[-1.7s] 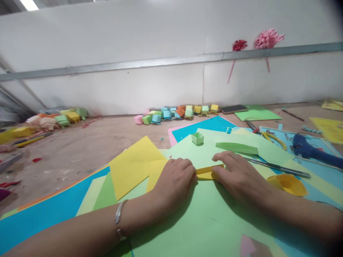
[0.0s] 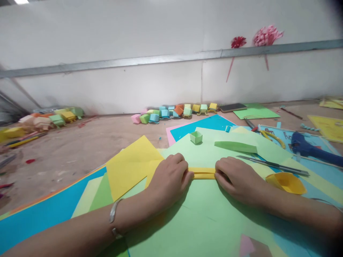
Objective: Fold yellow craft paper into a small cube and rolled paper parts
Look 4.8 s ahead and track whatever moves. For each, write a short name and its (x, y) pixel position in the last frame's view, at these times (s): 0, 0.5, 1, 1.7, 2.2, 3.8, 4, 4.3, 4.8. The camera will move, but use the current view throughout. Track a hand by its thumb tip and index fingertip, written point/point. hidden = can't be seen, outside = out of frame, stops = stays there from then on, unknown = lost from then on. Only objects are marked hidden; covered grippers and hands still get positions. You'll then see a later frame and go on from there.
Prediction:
left hand: (189, 170)/(184, 178) (188, 168)/(183, 174) (187, 164)/(184, 172) (184, 167)/(179, 170) (186, 170)/(189, 179) (191, 172)/(188, 177) (192, 173)/(190, 179) (190, 171)/(190, 178) (193, 170)/(192, 175)
right hand: (218, 171)/(224, 180) (221, 171)/(220, 176) (221, 171)/(221, 179) (223, 170)/(222, 179) (207, 179)/(204, 179) (234, 196)/(241, 207) (234, 193)/(239, 205) (228, 177)/(225, 185) (222, 170)/(220, 177)

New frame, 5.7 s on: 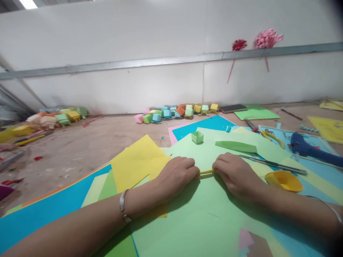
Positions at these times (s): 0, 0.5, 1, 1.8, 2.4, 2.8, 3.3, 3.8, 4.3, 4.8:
yellow paper strip: (206, 172) (206, 171) (206, 169) (202, 155) (193, 157) (205, 183) (200, 174) (203, 170) (204, 169) (209, 169)
left hand: (200, 172)/(193, 176) (193, 167)/(192, 175) (195, 170)/(189, 174) (186, 151)/(182, 160) (200, 157)/(198, 157) (207, 173)/(201, 185) (206, 173)/(199, 178) (197, 169)/(203, 172) (195, 169)/(197, 175) (196, 168)/(198, 170)
right hand: (218, 166)/(217, 175) (221, 167)/(221, 179) (222, 171)/(224, 179) (221, 160)/(222, 168) (213, 167)/(208, 169) (214, 177)/(199, 176) (211, 181)/(207, 188) (216, 172)/(218, 181) (214, 172)/(214, 173) (212, 174)/(213, 176)

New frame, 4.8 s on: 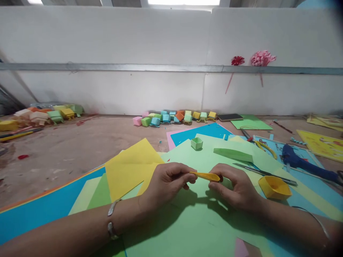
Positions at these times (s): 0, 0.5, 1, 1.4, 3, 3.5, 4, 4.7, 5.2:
yellow paper strip: (207, 176) (204, 174) (204, 179) (202, 181) (189, 162) (185, 153) (192, 158) stops
slim metal craft knife: (267, 174) (267, 174) (267, 174) (267, 174) (245, 187) (200, 164) (197, 167) stops
left hand: (194, 176)/(196, 177) (192, 174)/(193, 180) (196, 181)/(199, 177) (190, 180)/(194, 185) (191, 169)/(190, 167) (186, 161)/(186, 159) (190, 167)/(191, 166) stops
right hand: (210, 182)/(210, 184) (211, 176)/(209, 182) (207, 181)/(207, 185) (210, 180)/(207, 187) (228, 186)/(228, 188) (202, 167)/(195, 167) (200, 166)/(192, 160) stops

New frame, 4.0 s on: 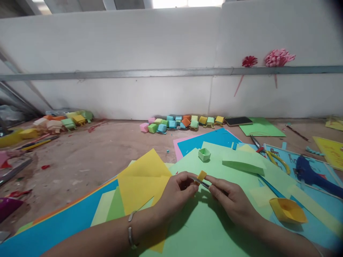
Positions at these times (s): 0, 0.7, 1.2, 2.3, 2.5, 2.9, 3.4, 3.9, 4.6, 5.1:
yellow paper strip: (201, 176) (202, 178) (202, 178) (202, 179) (203, 180) (199, 189) (202, 192) (205, 195) (197, 179) (201, 181)
slim metal craft knife: (207, 186) (207, 185) (208, 185) (207, 185) (208, 184) (210, 189) (212, 195) (218, 201) (206, 187) (211, 188)
left hand: (200, 187)/(200, 184) (199, 189)/(201, 185) (200, 188)/(202, 184) (202, 188)/(202, 185) (203, 188)/(203, 187) (202, 184)/(201, 189) (199, 194)/(197, 167) (206, 201)/(203, 187) (198, 190)/(198, 181) (197, 192)/(199, 184)
right hand: (210, 186)/(201, 177) (209, 187)/(199, 178) (210, 187)/(199, 178) (210, 186)/(200, 186) (213, 186)/(200, 179) (220, 191)/(201, 180) (207, 189)/(204, 193) (209, 191)/(212, 204) (208, 190)/(207, 190) (206, 190)/(208, 184)

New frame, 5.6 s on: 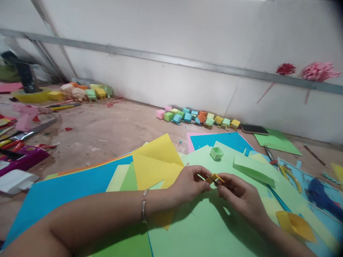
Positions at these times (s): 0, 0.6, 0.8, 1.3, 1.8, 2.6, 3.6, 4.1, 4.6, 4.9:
yellow paper strip: (215, 178) (211, 186) (212, 183) (214, 189) (218, 193) (216, 175) (217, 185) (216, 189) (218, 190) (221, 196)
slim metal craft knife: (223, 186) (233, 194) hidden hidden hidden (239, 184) (239, 194) (238, 197) (239, 198) (251, 208)
left hand: (211, 187)/(212, 180) (214, 181)/(215, 179) (219, 187)/(213, 178) (214, 192)/(210, 172) (218, 198)/(210, 178) (210, 181)/(206, 178) (216, 193)/(215, 173) (216, 193)/(213, 189) (219, 196)/(216, 190) (229, 209)/(223, 191)
right hand: (219, 187)/(215, 178) (223, 186)/(214, 184) (223, 187)/(213, 184) (218, 187)/(217, 194) (223, 191)/(223, 202) (226, 184)/(220, 177) (224, 190)/(224, 190) (224, 193)/(222, 195) (223, 195)/(221, 196) (227, 201)/(224, 201)

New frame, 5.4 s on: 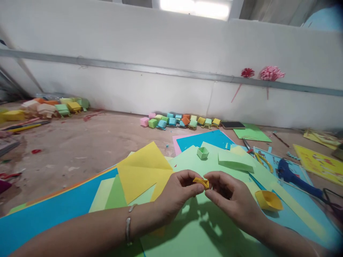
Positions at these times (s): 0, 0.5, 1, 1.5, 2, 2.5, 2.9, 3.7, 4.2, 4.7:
yellow paper strip: (202, 183) (203, 188) (205, 193) (209, 193) (207, 192) (203, 187) (199, 185) stops
slim metal craft knife: (225, 191) (310, 221) (308, 208) (308, 208) (308, 208) (308, 208) (308, 208) (308, 208) (308, 208) hidden
left hand: (208, 188)/(201, 184) (211, 191)/(203, 189) (214, 203)/(207, 197) (205, 201)/(203, 180) (204, 197)/(205, 194) (199, 192)/(203, 188) (199, 187)/(199, 188) (199, 183)/(197, 185) stops
right hand: (209, 188)/(205, 181) (282, 179)/(280, 173) (213, 201)/(211, 206) (215, 193)/(213, 197) (212, 193)/(210, 195) (209, 190)/(206, 193) (204, 187)/(202, 191) (256, 151)/(257, 147) (254, 154)/(255, 153) (255, 152)/(258, 151)

